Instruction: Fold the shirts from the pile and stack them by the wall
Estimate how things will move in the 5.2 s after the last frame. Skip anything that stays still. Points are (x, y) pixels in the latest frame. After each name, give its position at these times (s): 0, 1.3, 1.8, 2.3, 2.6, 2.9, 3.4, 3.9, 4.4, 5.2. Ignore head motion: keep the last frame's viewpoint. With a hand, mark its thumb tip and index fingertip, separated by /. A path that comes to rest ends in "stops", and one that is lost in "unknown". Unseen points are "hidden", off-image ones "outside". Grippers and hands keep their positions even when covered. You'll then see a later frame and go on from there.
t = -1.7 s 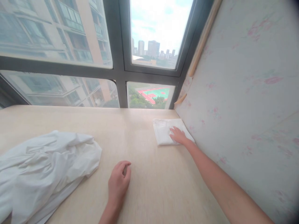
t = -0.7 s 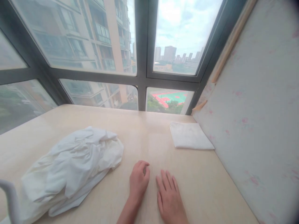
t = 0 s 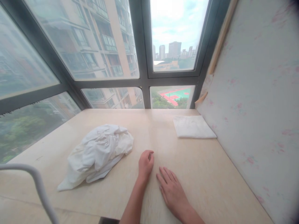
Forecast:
white T-shirt with cartoon mouse print: (104, 146) (120, 140) (167, 180) (169, 181) (170, 181) (173, 184) (175, 180) (171, 184) (171, 185) (188, 214)
left hand: (151, 156)/(154, 154) (112, 132)/(111, 127) (149, 164)/(148, 160) (145, 164)/(146, 161) (145, 164)/(146, 161) (146, 164)/(148, 161) (147, 166)/(149, 163) (147, 167)/(150, 164) (148, 167)/(151, 163) (204, 219)/outside
right hand: (162, 186)/(156, 175) (177, 171)/(175, 160) unknown

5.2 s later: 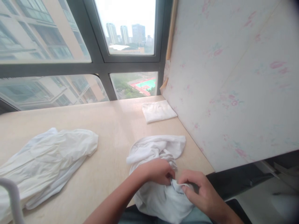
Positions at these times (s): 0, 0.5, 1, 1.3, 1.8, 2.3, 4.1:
white T-shirt with cartoon mouse print: (159, 184) (169, 180) (136, 166) (123, 169) (139, 174) (132, 170) (123, 110)
left hand: (168, 182)/(171, 183) (167, 169)/(169, 168) (133, 170)/(134, 161) (152, 151)/(154, 141) (130, 138)/(134, 130) (119, 145)/(121, 146) outside
right hand: (183, 188)/(179, 189) (205, 170)/(202, 173) (173, 139)/(169, 137) (161, 183)/(153, 185) (183, 158)/(177, 149) (163, 146)/(162, 141) outside

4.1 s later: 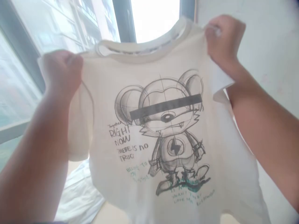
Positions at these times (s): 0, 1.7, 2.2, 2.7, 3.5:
white T-shirt with cartoon mouse print: (161, 134) (173, 182) (175, 182) (172, 173) (176, 183)
right hand: (209, 31)/(210, 30) (249, 205)/(242, 190) outside (273, 178)/(271, 174) outside/(256, 215)

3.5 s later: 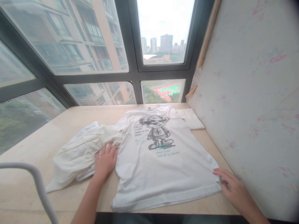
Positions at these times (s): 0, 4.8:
right hand: (223, 182)/(214, 174) (233, 187)/(233, 185)

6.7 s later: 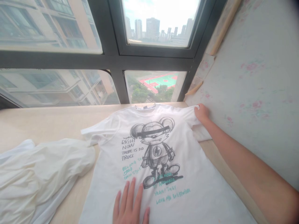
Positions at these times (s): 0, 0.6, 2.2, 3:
left hand: (142, 205)/(143, 185) (142, 206)/(144, 185) (89, 126)/(86, 127) (89, 126)/(87, 128)
right hand: (196, 108)/(196, 106) (181, 134)/(177, 130) (158, 154)/(153, 156) (159, 154)/(154, 156)

